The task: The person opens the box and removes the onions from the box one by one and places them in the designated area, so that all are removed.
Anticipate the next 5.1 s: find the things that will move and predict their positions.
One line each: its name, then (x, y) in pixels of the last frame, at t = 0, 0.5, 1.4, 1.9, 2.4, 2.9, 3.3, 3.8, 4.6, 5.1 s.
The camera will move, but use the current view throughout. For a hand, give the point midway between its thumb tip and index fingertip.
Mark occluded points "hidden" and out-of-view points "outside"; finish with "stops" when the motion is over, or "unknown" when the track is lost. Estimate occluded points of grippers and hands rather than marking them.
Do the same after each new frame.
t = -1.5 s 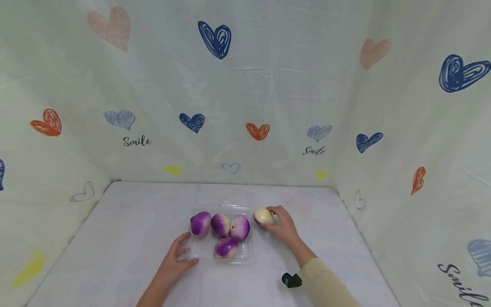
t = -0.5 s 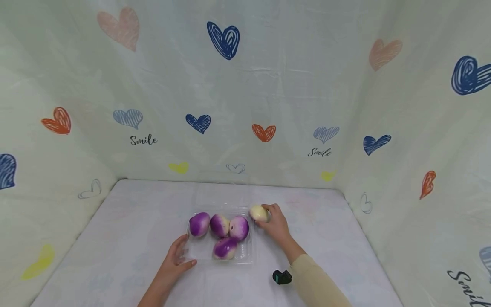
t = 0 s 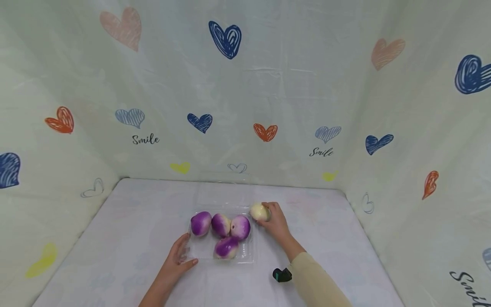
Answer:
purple and white onion: (226, 248) (226, 248) (226, 248) (226, 248) (227, 247) (224, 248) (224, 247) (226, 247) (243, 228) (259, 218)
right hand: (258, 215) (259, 213) (239, 228) (230, 242) (223, 246) (219, 250) (219, 251) (222, 248) (242, 230) (257, 220)

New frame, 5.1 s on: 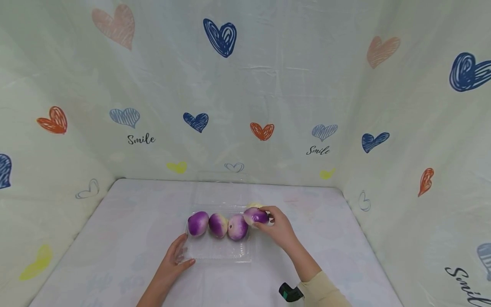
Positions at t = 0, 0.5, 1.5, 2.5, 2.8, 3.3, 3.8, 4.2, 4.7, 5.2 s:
purple and white onion: (256, 217) (270, 209) (277, 212) stops
right hand: (255, 219) (268, 212) (276, 214) (273, 215) (272, 216) (271, 214) (252, 216) (235, 220) (222, 223) (215, 224)

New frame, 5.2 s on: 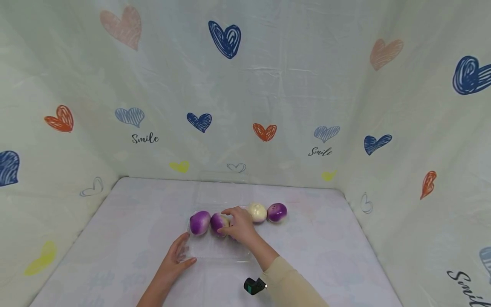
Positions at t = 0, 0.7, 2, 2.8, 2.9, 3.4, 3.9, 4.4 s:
purple onion with cream underside: (220, 224) (220, 224) (235, 215) (266, 206) (270, 205) (288, 204) (301, 207) (303, 212)
right hand: (216, 224) (215, 225) (236, 216) (267, 209) (271, 208) (291, 207) (304, 209) (305, 214)

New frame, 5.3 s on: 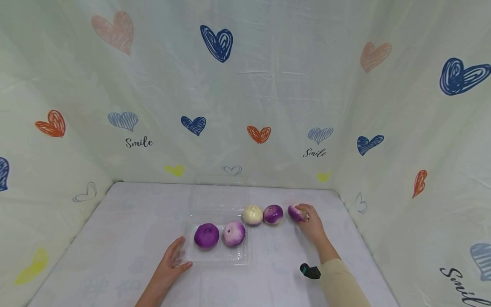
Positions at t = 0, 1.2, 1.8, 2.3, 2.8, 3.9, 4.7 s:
right hand: (297, 217) (293, 218) (289, 216) (288, 216) (288, 212) (242, 227) (231, 244)

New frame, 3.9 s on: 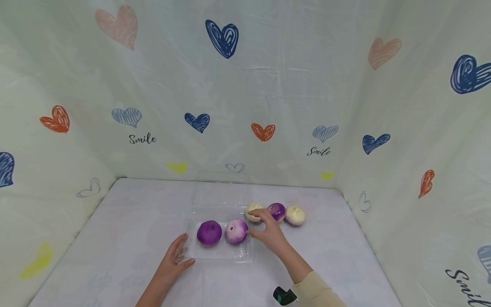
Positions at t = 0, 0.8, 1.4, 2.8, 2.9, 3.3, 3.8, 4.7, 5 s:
deep purple onion with pale underside: (236, 231) (237, 232) (236, 232) (232, 234) (232, 234) (231, 233) (232, 233) (248, 221) (260, 216)
right hand: (245, 225) (234, 242) (233, 244) (229, 233) (229, 233) (226, 233) (227, 236) (245, 224) (258, 218)

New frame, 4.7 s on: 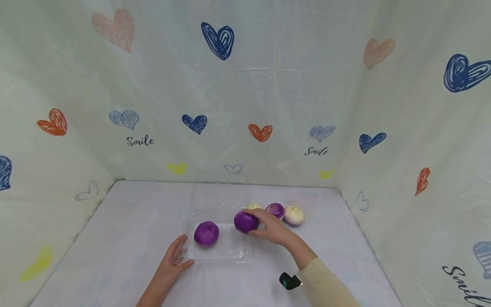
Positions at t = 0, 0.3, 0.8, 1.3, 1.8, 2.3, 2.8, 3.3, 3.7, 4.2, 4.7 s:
deep purple onion with pale underside: (246, 222) (259, 216) (278, 214) (292, 218) (304, 215) (311, 214) (318, 215) (318, 215) (318, 217) (316, 218) (314, 218)
right hand: (244, 224) (257, 218) (277, 216) (293, 219) (307, 216) (317, 215) (324, 216) (325, 216) (324, 219) (321, 220) (319, 220)

